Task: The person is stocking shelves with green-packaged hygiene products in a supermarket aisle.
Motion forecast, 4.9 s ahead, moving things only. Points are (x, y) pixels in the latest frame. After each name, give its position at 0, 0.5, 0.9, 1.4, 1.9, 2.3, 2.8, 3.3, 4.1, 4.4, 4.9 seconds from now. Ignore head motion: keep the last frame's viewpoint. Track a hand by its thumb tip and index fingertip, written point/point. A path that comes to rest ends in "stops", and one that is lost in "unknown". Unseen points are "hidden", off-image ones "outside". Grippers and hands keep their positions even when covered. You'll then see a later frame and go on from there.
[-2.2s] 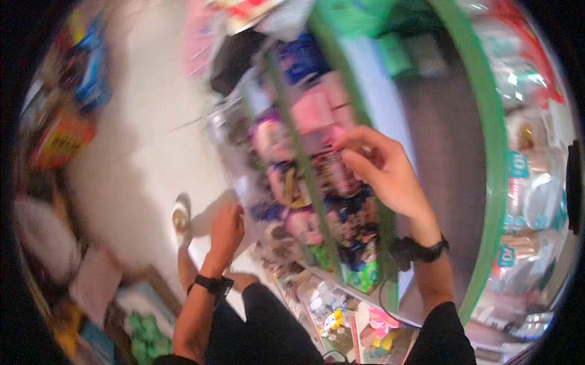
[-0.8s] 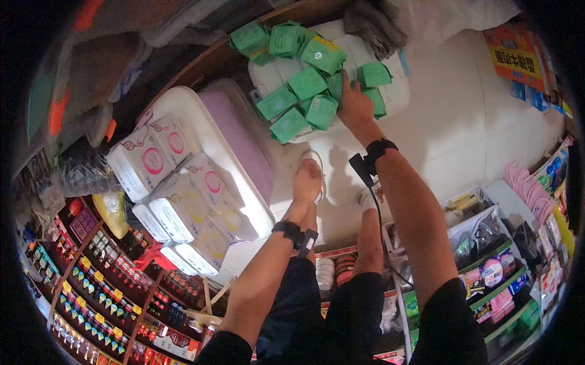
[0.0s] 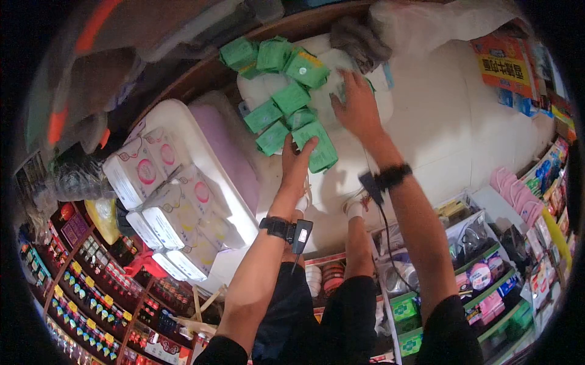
green sanitary pad pack: (316, 146) (314, 161) (313, 159) (307, 178) (342, 181) (378, 218) (483, 324) (490, 341) (500, 330) (497, 331) (493, 341)
green sanitary pad pack: (271, 139) (271, 139) (271, 139) (271, 139) (277, 132) (294, 198) (495, 284) (502, 329) (501, 325) (502, 321) (503, 317)
green pad pack with yellow stripe: (307, 68) (344, 90) (331, 98) stops
left hand: (316, 134)/(302, 124) (314, 151)/(303, 137) (311, 148)/(300, 134) (293, 168)/(299, 150) (278, 143)/(261, 127) (301, 203)/(279, 188) (495, 288)/(506, 280) (509, 332)/(514, 330) (509, 325)/(510, 327) (505, 325)/(508, 323) (505, 321)/(507, 320)
right hand: (332, 84)/(335, 53) (337, 102)/(356, 76) (325, 82)/(330, 71) (311, 165)/(310, 154) (349, 175)/(347, 167) (388, 224)/(396, 211) (485, 332)/(491, 334) (496, 345)/(493, 350) (504, 335)/(501, 340) (499, 330)/(495, 334) (496, 342)/(491, 348)

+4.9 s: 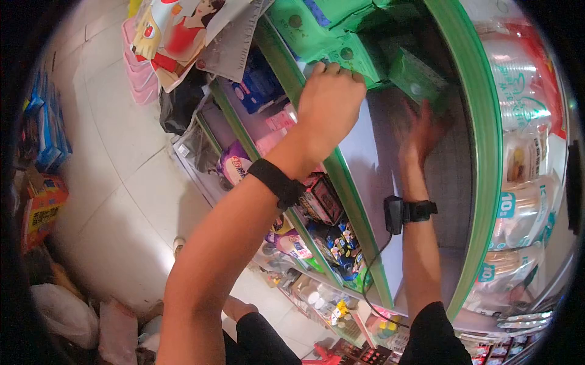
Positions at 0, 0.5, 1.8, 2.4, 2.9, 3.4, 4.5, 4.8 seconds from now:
green sanitary pad pack: (418, 78) (399, 48) (397, 58) stops
left hand: (352, 93)/(349, 85) (352, 93)/(347, 87) (304, 190)/(297, 188) (218, 348)/(215, 348) outside outside outside outside
right hand: (422, 96)/(439, 96) (396, 57)/(420, 52) (378, 86)/(380, 78) (350, 97)/(349, 84) (185, 354)/(177, 353) outside outside outside

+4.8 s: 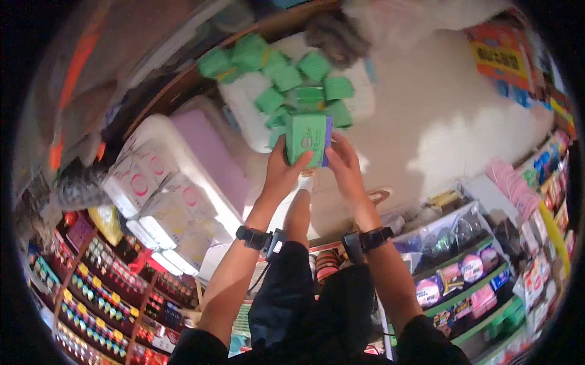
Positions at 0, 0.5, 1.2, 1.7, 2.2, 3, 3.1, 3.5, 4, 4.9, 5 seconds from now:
green pad pack with purple edge: (308, 140) (485, 255) (492, 341) (497, 337) (498, 336) (499, 336) (500, 336) hidden hidden hidden hidden
green pad pack with yellow stripe: (281, 134) (281, 134) (281, 134) (281, 134) (281, 134) (281, 134) (281, 134) (281, 134) (281, 134) (258, 141) (271, 146)
left hand: (313, 150)/(301, 133) (466, 264)/(474, 245) (449, 283)/(453, 281) (442, 265)/(446, 260) (436, 258)/(438, 255) (428, 256)/(428, 253) (425, 255)/(426, 252) (393, 245)/(392, 241) (311, 172)/(293, 156) (256, 141)/(256, 133) (269, 143)/(270, 137)
right hand: (327, 146)/(328, 128) (475, 261)/(485, 249) (490, 344)/(486, 347) (497, 336)/(490, 343) (499, 335)/(495, 339) (497, 337)/(497, 336) (494, 338)/(494, 338) (494, 296)/(496, 295) (359, 168)/(364, 159) (291, 122)/(299, 111) (290, 133)/(290, 124)

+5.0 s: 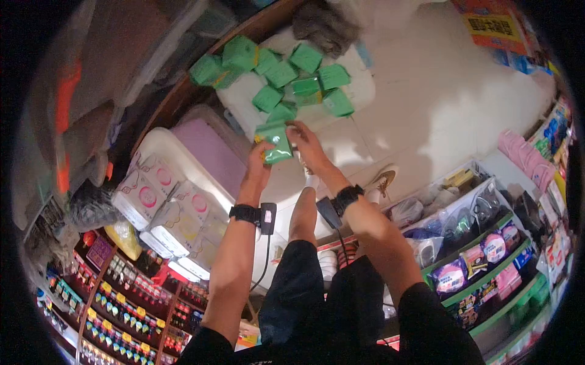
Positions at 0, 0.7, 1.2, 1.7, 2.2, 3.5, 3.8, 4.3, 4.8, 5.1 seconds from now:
green pad pack with yellow stripe: (273, 143) (520, 273) (525, 294) (527, 291) hidden hidden (526, 292) stops
green pad pack with yellow stripe: (337, 102) (337, 102) (337, 102) (337, 102) (337, 102) (462, 195) (488, 251) (517, 311) (529, 302) (528, 307)
green pad pack with yellow stripe: (282, 114) (282, 114) (282, 114) (282, 114) (282, 114) (358, 149) (429, 182) (466, 227) (469, 193) (473, 200)
left hand: (270, 140)/(271, 134) (428, 208)/(426, 197) (408, 212)/(406, 205) (401, 209)/(401, 202) (354, 182)/(349, 174) (361, 160)/(355, 137) (429, 187)/(434, 171) (467, 232)/(472, 219) (468, 199)/(472, 185) (471, 204)/(477, 191)
right hand: (290, 127)/(290, 119) (520, 281)/(527, 282) (527, 295)/(520, 302) (528, 292)/(523, 305) (402, 203)/(404, 189) (466, 200)/(469, 191) (490, 256)/(493, 252) (520, 317)/(519, 319) (532, 305)/(529, 310) (529, 308)/(529, 314)

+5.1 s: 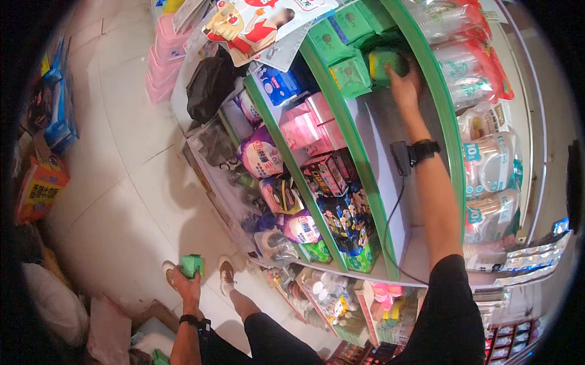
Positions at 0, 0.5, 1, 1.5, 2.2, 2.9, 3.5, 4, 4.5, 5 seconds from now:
green pad pack with yellow stripe: (192, 266) (289, 157) (385, 72) (391, 71) (374, 68) (370, 61) stops
left hand: (196, 270)/(180, 265) (274, 186)/(259, 153) (394, 88)/(378, 58) (381, 84)/(381, 71) (362, 73)/(358, 51) (347, 97)/(353, 70) (221, 303)/(218, 295) (228, 356)/(222, 355) outside outside
right hand: (390, 60)/(406, 54) (382, 56)/(395, 52) (400, 90)/(401, 82) (399, 80)/(413, 76) (373, 86)/(374, 97) (359, 87)/(359, 95) (351, 87)/(355, 95) (220, 325)/(214, 320) outside outside

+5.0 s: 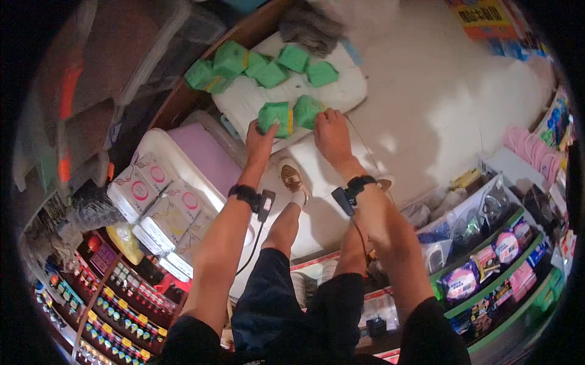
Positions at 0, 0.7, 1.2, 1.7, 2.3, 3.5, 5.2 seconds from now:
green pad pack with yellow stripe: (308, 111) (461, 192) (521, 267) (535, 322) hidden hidden hidden
green pad pack with yellow stripe: (275, 120) (419, 167) (503, 247) (507, 240) (515, 240) hidden hidden
left hand: (277, 120)/(264, 116) (431, 177)/(425, 152) (508, 253)/(516, 242) (513, 243)/(516, 236) (521, 241)/(523, 235) unknown
right hand: (318, 123)/(318, 116) (475, 211)/(475, 207) (522, 286)/(524, 282) (531, 328)/(535, 323) (533, 327)/(535, 324) unknown

